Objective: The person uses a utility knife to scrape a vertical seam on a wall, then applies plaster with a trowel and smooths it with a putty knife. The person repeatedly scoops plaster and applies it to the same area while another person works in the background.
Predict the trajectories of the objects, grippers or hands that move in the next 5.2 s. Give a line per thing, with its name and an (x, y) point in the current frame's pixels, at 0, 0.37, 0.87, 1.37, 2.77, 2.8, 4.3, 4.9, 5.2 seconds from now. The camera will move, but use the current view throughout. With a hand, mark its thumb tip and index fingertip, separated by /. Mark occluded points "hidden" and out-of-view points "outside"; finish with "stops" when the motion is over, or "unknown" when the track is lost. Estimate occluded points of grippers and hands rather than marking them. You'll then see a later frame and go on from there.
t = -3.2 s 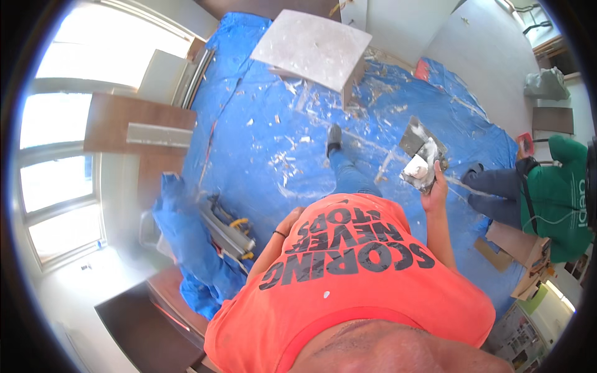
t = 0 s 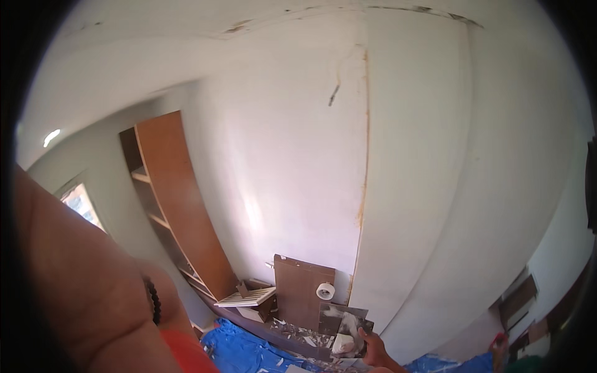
metal plate loaded with plaster: (350, 336) (345, 333) (344, 329) (343, 331) (323, 275) (323, 276) (326, 274) (325, 268) (325, 268)
flat metal putty scraper blade: (331, 316) (327, 314) (323, 309) (318, 312) (281, 106) (281, 93) hidden (281, 216) (298, 273)
left hand: (175, 197)/(177, 171) (179, 198)/(177, 167) (179, 205)/(169, 165) (318, 325)/(323, 324) (271, 121)/(273, 111) (272, 102)/(273, 94) (226, 51)/(229, 48) (272, 225)/(273, 209) (286, 288)/(301, 273)
right hand: (359, 329)/(352, 325) (356, 324)/(347, 324) (354, 321)/(345, 321) (353, 318)/(341, 321) (336, 267)/(330, 265) (335, 267)/(329, 266) (336, 265)/(332, 263) (337, 259)/(327, 257) (336, 258)/(323, 258)

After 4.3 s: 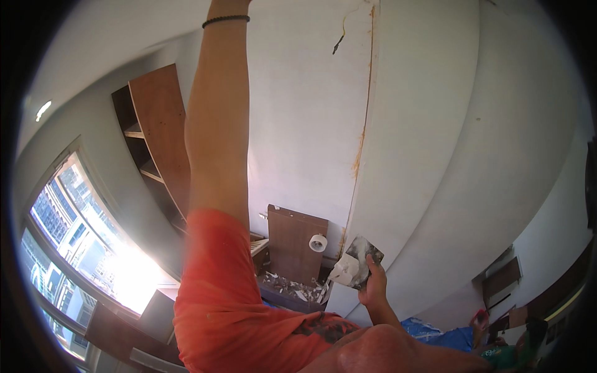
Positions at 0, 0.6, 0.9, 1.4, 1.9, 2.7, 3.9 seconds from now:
metal plate loaded with plaster: (357, 263) (360, 262) (360, 262) (366, 253) (366, 251) (371, 276) (373, 260)
flat metal putty scraper blade: hidden (319, 216) (331, 271) (338, 274) (256, 61) outside (321, 231)
left hand: outside (308, 228)/(310, 206) (316, 286)/(337, 275) (323, 289)/(342, 278) (253, 82)/(264, 57) outside (306, 247)/(327, 241)
right hand: (370, 255)/(364, 249) (374, 253)/(362, 247) (373, 251)/(358, 249) (376, 244)/(365, 239) (379, 245)/(372, 239) (380, 275)/(377, 270) (390, 251)/(383, 243)

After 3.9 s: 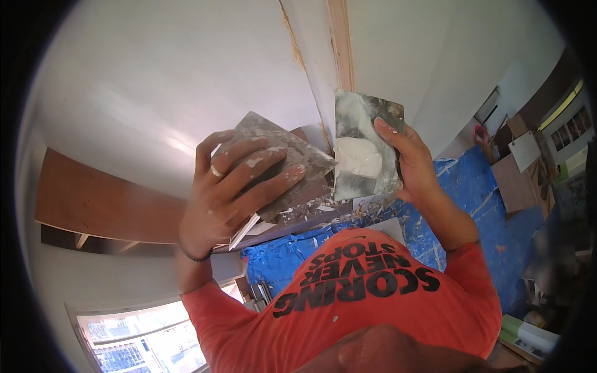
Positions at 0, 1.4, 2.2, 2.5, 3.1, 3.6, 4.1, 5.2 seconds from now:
metal plate loaded with plaster: (368, 145) (395, 122) (385, 126) (377, 124) (386, 126) (376, 121) (374, 123) (267, 147)
flat metal putty scraper blade: (278, 162) hidden hidden hidden hidden (238, 4) (289, 138) (246, 127)
right hand: (382, 121)/(363, 116) (409, 104)/(396, 99) (400, 111)/(388, 105) (397, 110)/(385, 103) (401, 113)/(391, 108) (391, 107)/(377, 102) (385, 109)/(371, 104) (271, 132)/(266, 134)

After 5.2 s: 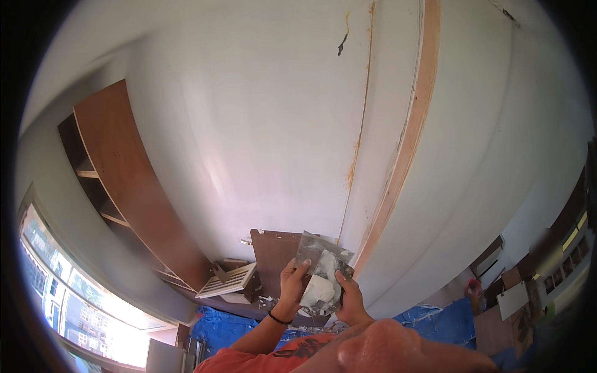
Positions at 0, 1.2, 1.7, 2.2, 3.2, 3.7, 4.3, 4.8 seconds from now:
metal plate loaded with plaster: (326, 283) (344, 278) (341, 280) (336, 277) stops
flat metal putty scraper blade: (317, 254) (340, 247) (337, 250) (331, 249) stops
left hand: (306, 261)/(311, 256) outside outside (286, 28)/(290, 26) outside outside outside outside
right hand: (340, 273)/(330, 269) (357, 272)/(353, 266) (355, 274)/(349, 269) (348, 271)/(343, 266) stops

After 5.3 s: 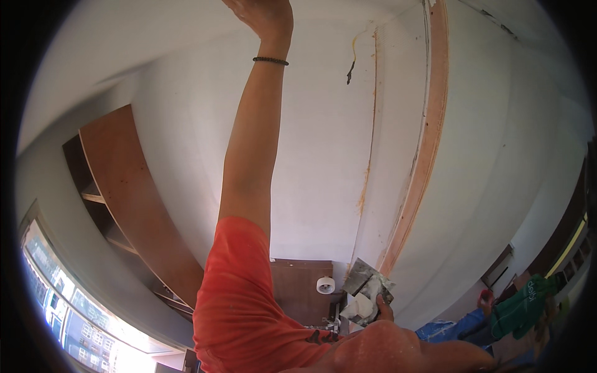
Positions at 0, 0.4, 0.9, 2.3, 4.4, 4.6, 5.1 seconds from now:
flat metal putty scraper blade: (359, 275) (360, 276) (359, 279) (355, 281) (349, 285) stops

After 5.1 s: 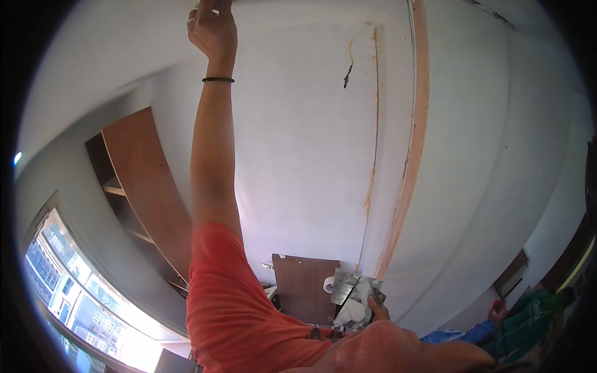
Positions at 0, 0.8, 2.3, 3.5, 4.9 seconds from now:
metal plate loaded with plaster: (358, 304) (353, 309) (347, 311) (353, 288) (430, 308)
flat metal putty scraper blade: (344, 284) (338, 291) (325, 299) (312, 300) hidden
left hand: outside outside/(358, 4) (284, 274)/(281, 271) (307, 313)/(313, 298) (425, 50)/(436, 45)
right hand: (371, 297)/(363, 294) (363, 302)/(358, 299) (357, 299)/(348, 299) (358, 275)/(352, 276) (439, 301)/(435, 298)

